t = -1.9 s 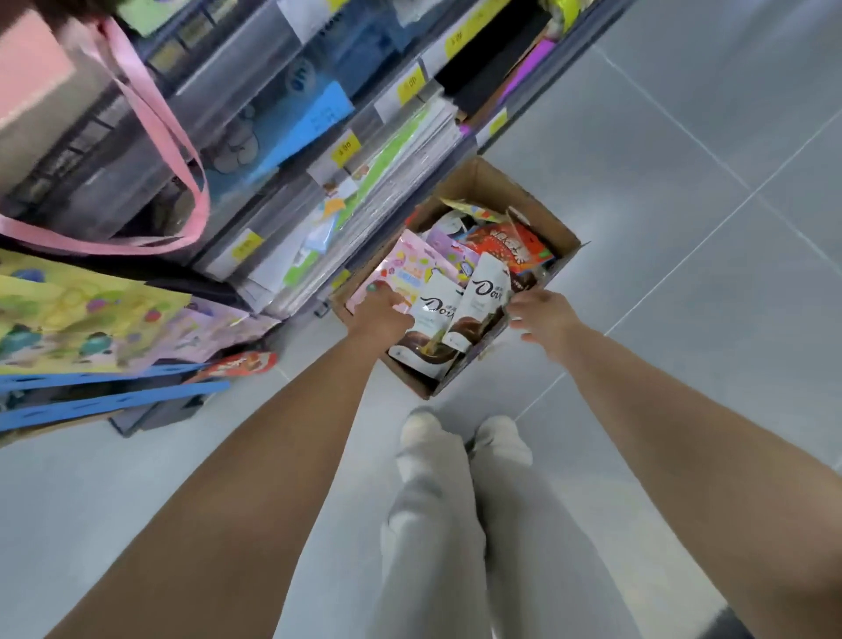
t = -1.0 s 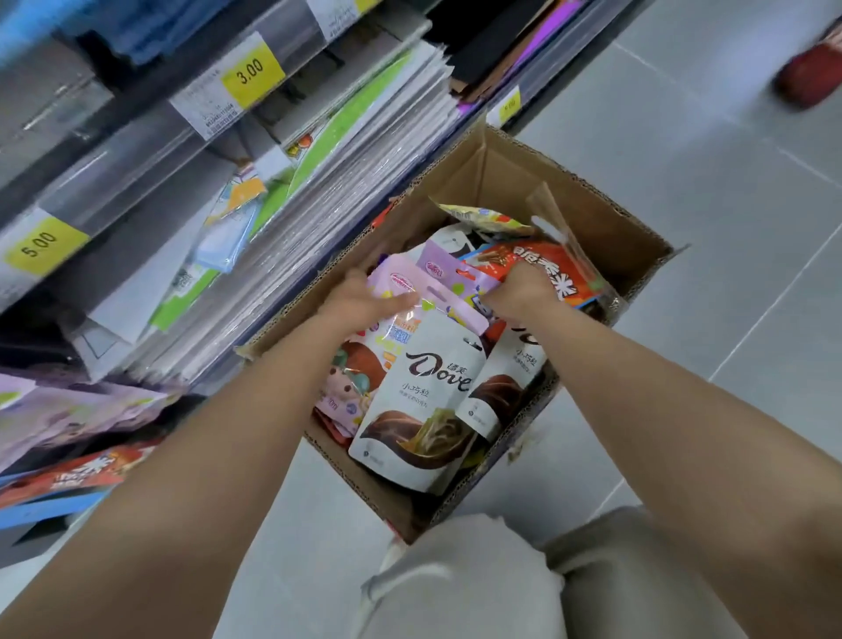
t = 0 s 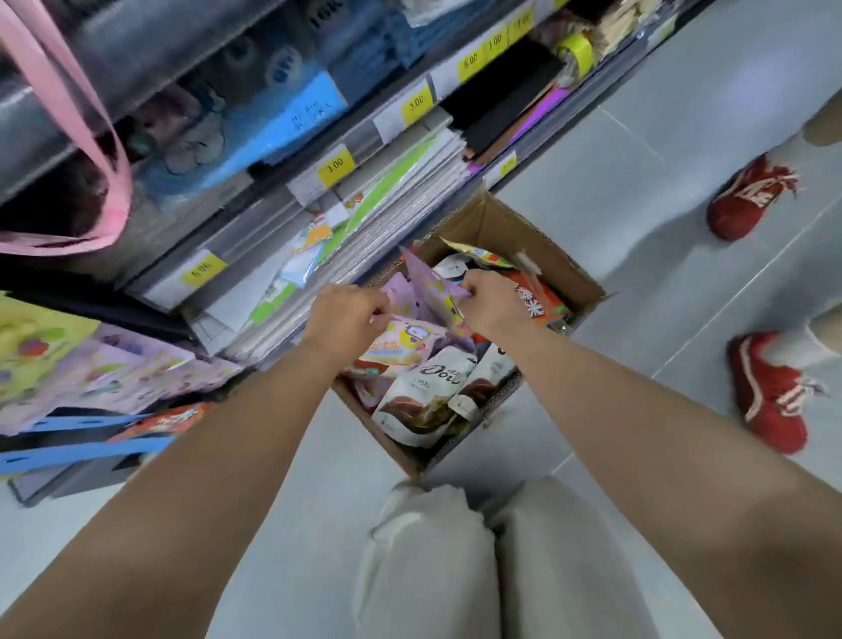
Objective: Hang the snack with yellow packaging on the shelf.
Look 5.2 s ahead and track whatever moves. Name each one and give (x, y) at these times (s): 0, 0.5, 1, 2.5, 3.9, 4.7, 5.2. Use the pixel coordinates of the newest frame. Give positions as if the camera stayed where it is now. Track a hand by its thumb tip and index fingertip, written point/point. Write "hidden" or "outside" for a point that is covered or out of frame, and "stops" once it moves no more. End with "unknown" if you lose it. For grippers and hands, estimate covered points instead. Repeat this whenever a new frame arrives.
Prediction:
pink cartoon snack packet: (396, 341) outside hidden hidden hidden hidden hidden
left hand: (384, 311)/(385, 314) outside unknown
right hand: (471, 300)/(474, 305) (190, 134)/(343, 246) unknown

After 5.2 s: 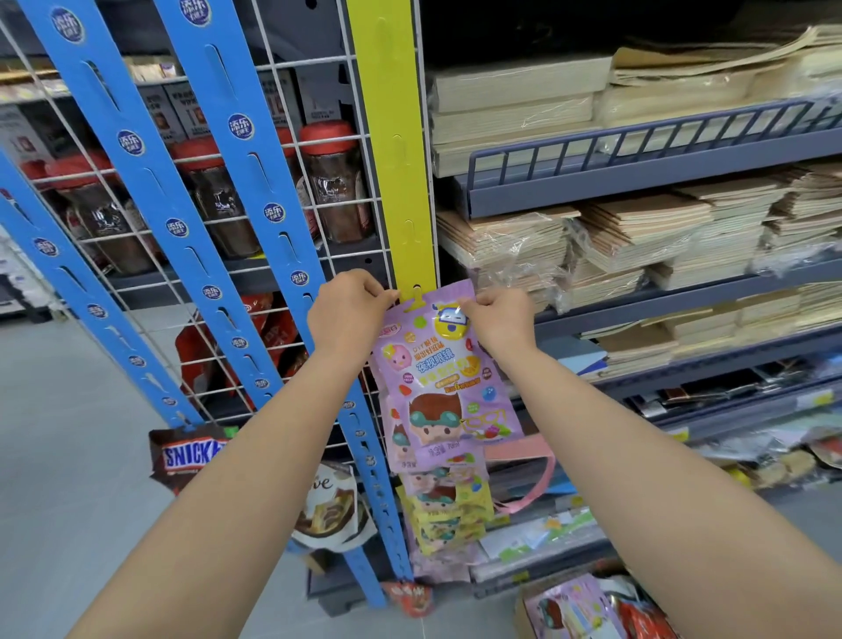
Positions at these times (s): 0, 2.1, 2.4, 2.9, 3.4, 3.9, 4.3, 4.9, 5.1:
purple cartoon snack packet: (574, 611) (574, 611) (576, 611) (590, 615) (627, 595) (623, 593) (600, 594) (585, 612) (593, 620)
yellow cartoon snack packet: hidden (649, 586) (649, 586) (649, 586) (649, 586) (646, 583) (649, 588) outside outside
left hand: (397, 284)/(382, 300) (575, 611)/(568, 589) (571, 626)/(560, 588) (584, 622)/(573, 579) (613, 590)/(615, 587) (613, 565)/(606, 567) (587, 579)/(586, 585) (573, 605)/(571, 607) (578, 617)/(576, 619)
right hand: (465, 301)/(482, 324) (632, 630)/(642, 637) (607, 623)/(611, 625) outside (645, 593)/(645, 598) (670, 593)/(660, 605) (668, 604)/(662, 598) outside outside

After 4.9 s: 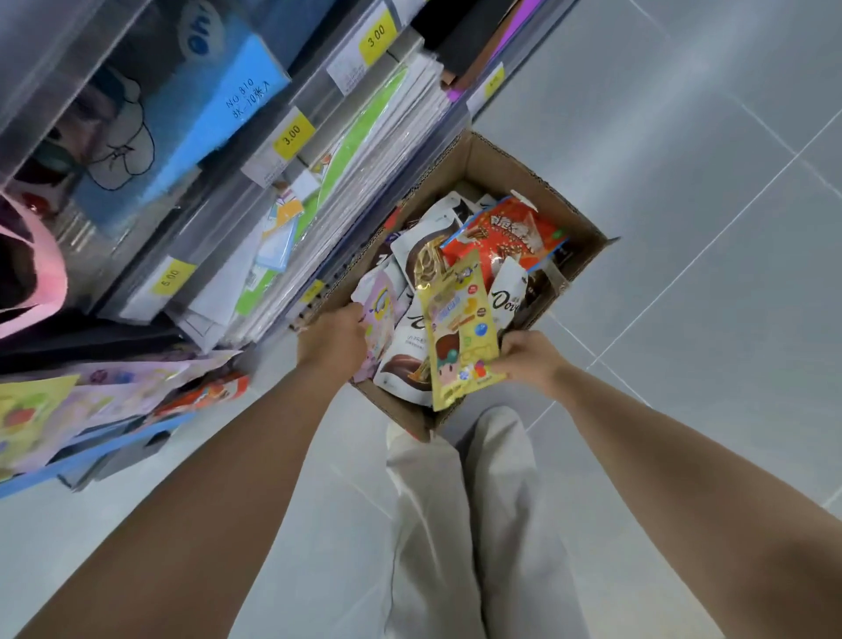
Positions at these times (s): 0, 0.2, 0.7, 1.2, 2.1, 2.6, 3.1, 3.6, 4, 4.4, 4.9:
purple cartoon snack packet: (378, 316) (394, 314) (360, 305) (259, 340) hidden hidden hidden hidden hidden hidden hidden
yellow cartoon snack packet: (460, 329) (442, 329) (416, 327) (408, 296) hidden hidden hidden hidden hidden hidden hidden
left hand: (355, 323)/(356, 323) (371, 328)/(374, 327) (343, 338)/(338, 307) (182, 374)/(230, 331) unknown
right hand: (492, 371)/(506, 361) (473, 386)/(477, 362) (435, 306)/(434, 304) (430, 289)/(446, 299) unknown

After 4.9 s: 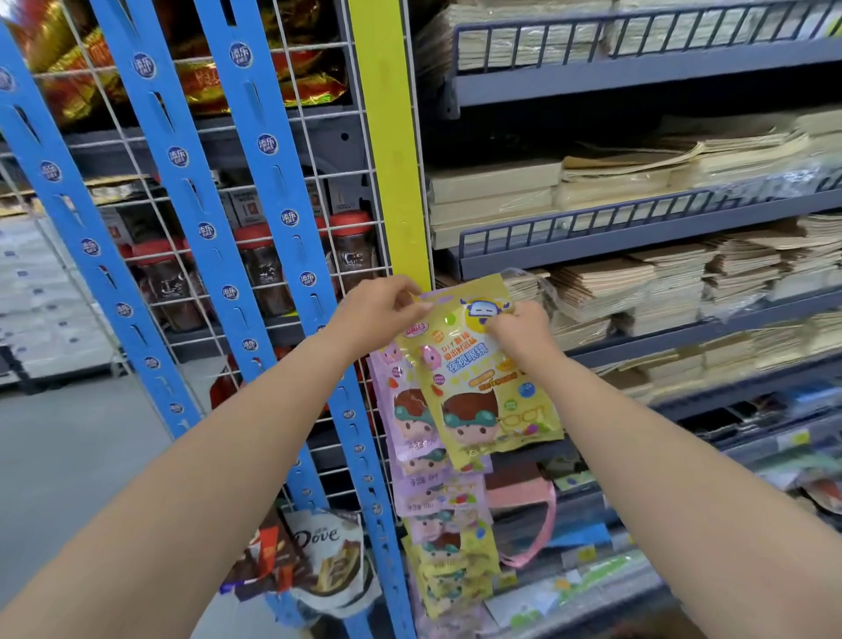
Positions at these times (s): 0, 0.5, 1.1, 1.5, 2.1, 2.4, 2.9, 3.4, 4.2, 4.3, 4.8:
yellow cartoon snack packet: (476, 369) (470, 360) (454, 312) (459, 301) (461, 309) (459, 309) (439, 317) (412, 326) (448, 358) (448, 358) hidden
left hand: (431, 302)/(421, 294) (422, 270)/(416, 269) (389, 206)/(388, 211) (413, 222)/(408, 230) (416, 226)/(400, 231) (400, 217)/(400, 231) (385, 222)/(387, 224) (374, 236)/(370, 240) (595, 508)/(604, 516) (624, 552)/(622, 561) outside
right hand: (490, 331)/(507, 326) (471, 295)/(478, 287) (454, 251)/(456, 268) (466, 236)/(455, 245) (472, 245)/(462, 256) (467, 240)/(458, 253) (462, 249)/(454, 267) (446, 283)/(454, 308) (647, 541)/(660, 569) (694, 589)/(706, 608) outside

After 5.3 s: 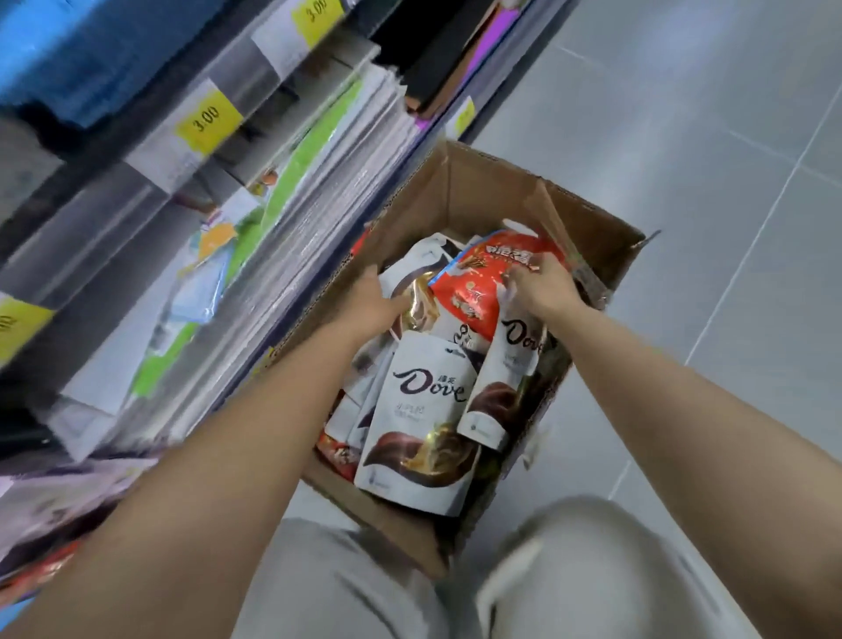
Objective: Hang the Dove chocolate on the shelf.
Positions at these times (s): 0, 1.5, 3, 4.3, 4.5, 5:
white Dove chocolate pouch: (421, 422) (421, 422) (408, 294) hidden hidden hidden
white Dove chocolate pouch: (504, 365) (495, 369) (481, 337) hidden hidden hidden
left hand: (411, 298)/(380, 271) (419, 311)/(403, 277) (377, 215)/(376, 219) unknown
right hand: (511, 265)/(525, 263) (504, 284)/(504, 284) (500, 265)/(512, 266) unknown

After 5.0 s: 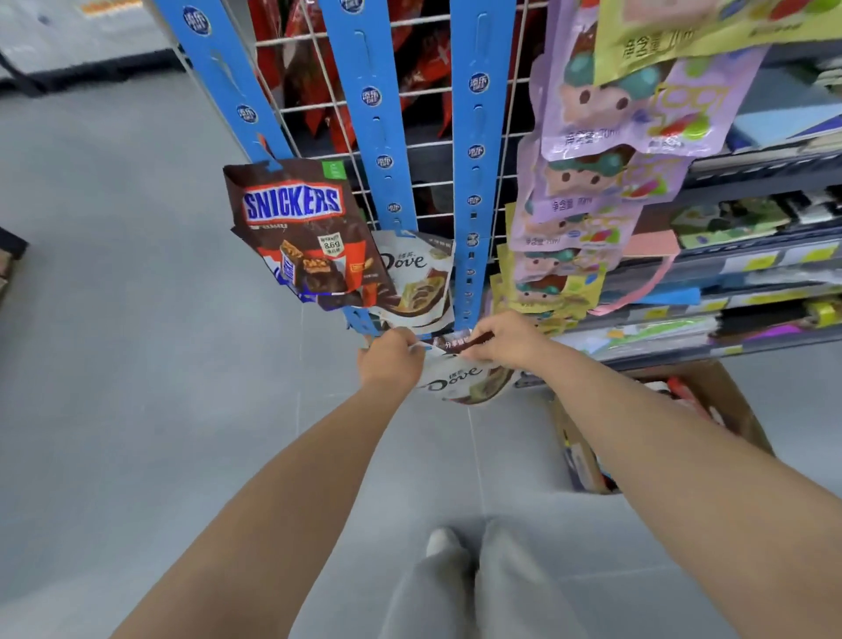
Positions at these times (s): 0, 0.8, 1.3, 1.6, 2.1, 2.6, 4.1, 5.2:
white Dove chocolate pouch: (441, 362) (433, 403) (435, 388) (437, 375) (439, 371) (440, 368) (423, 372) (422, 400)
white Dove chocolate pouch: (467, 373) (446, 413) (445, 403) (442, 399) (442, 396) (443, 394) (442, 386) (432, 379)
left hand: (414, 341)/(415, 341) (426, 395)/(420, 400) (428, 380)/(425, 378) (426, 364)/(425, 361) (427, 360)/(429, 363) (436, 359)/(428, 362) (435, 342)/(425, 338) (420, 357)/(422, 358)
right hand: (460, 356)/(464, 351) (447, 402)/(449, 398) (446, 391)/(449, 387) (444, 384)/(446, 381) (445, 380)/(446, 378) (445, 375)/(447, 374) (449, 363)/(451, 363) (440, 362)/(441, 363)

